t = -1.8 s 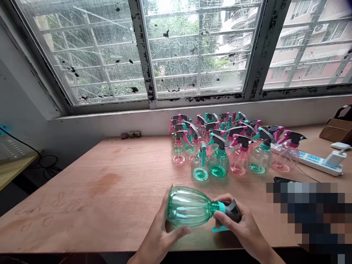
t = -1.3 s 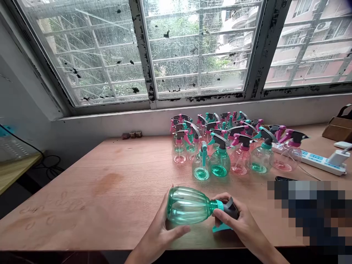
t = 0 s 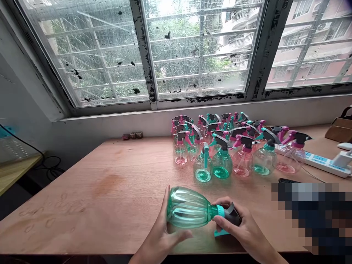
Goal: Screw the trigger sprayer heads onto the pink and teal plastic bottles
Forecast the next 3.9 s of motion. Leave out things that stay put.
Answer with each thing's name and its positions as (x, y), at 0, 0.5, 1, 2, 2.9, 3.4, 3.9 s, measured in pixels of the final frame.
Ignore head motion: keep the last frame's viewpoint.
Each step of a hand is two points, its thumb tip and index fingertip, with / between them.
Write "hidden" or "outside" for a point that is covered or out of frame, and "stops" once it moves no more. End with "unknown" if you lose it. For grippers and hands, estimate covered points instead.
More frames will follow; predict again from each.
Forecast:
left hand: (189, 226)/(168, 185) (191, 230)/(170, 185) (190, 229)/(172, 186) (189, 229)/(172, 187) (188, 230)/(171, 187) (189, 233)/(172, 187) (188, 233)/(171, 187)

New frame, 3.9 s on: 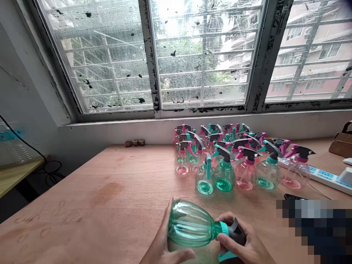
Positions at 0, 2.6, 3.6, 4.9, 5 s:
left hand: (190, 253)/(172, 199) (189, 243)/(170, 198) stops

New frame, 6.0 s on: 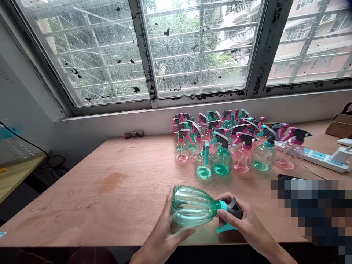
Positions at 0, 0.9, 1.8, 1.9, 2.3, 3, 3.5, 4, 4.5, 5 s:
left hand: (192, 226)/(172, 185) (193, 229)/(171, 185) (192, 226)/(176, 187) (192, 226)/(177, 187) (193, 227)/(179, 187) (192, 229)/(176, 186) (191, 225)/(177, 185) (189, 220)/(179, 185) (189, 222)/(178, 186) (186, 219)/(175, 185)

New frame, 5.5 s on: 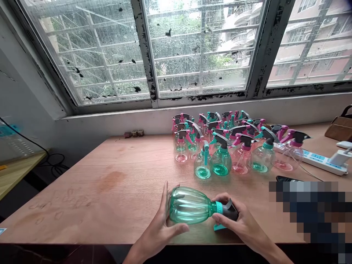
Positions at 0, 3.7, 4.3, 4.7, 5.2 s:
teal plastic spray bottle with trigger head: (197, 206) (196, 196) (201, 195) (198, 201) (190, 192)
right hand: (214, 212)/(214, 206) (218, 203)/(218, 199) (218, 206)/(219, 200) (218, 211)/(219, 202) (209, 193)/(209, 187)

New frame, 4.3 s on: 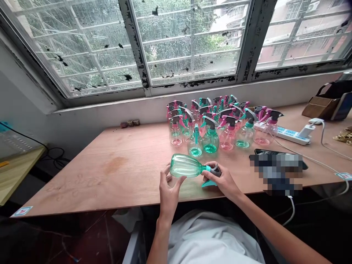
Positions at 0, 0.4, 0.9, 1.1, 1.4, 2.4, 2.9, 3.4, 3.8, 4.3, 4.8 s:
teal plastic spray bottle with trigger head: (191, 166) (189, 171) (182, 164) (187, 171) (191, 174) (190, 173) (190, 171) (191, 166) (190, 171) stops
left hand: (184, 175)/(174, 166) (186, 175)/(174, 166) (184, 176)/(167, 159) (183, 179)/(175, 164) (189, 189)/(176, 162) (189, 185)/(176, 162) (189, 182)/(175, 161) (189, 177)/(175, 158) (190, 180)/(173, 161) (181, 181)/(170, 169) (184, 178)/(174, 161)
right hand: (204, 172)/(205, 169) (204, 175)/(205, 170) (196, 162)/(197, 159) (202, 175)/(203, 169) (206, 179)/(206, 175) (205, 179)/(206, 176) (205, 177)/(206, 175) (206, 170)/(207, 168) (204, 172)/(204, 170) (203, 175)/(204, 171) (202, 176)/(203, 173)

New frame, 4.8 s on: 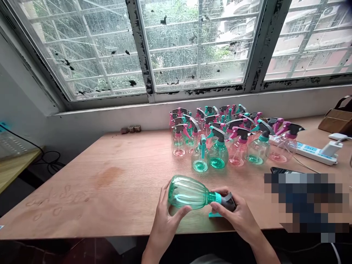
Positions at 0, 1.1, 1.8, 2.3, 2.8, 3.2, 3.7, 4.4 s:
left hand: (188, 203)/(176, 178) (189, 210)/(178, 182) (189, 210)/(171, 179) (189, 208)/(173, 179) (189, 206)/(173, 178) (191, 209)/(175, 178) stops

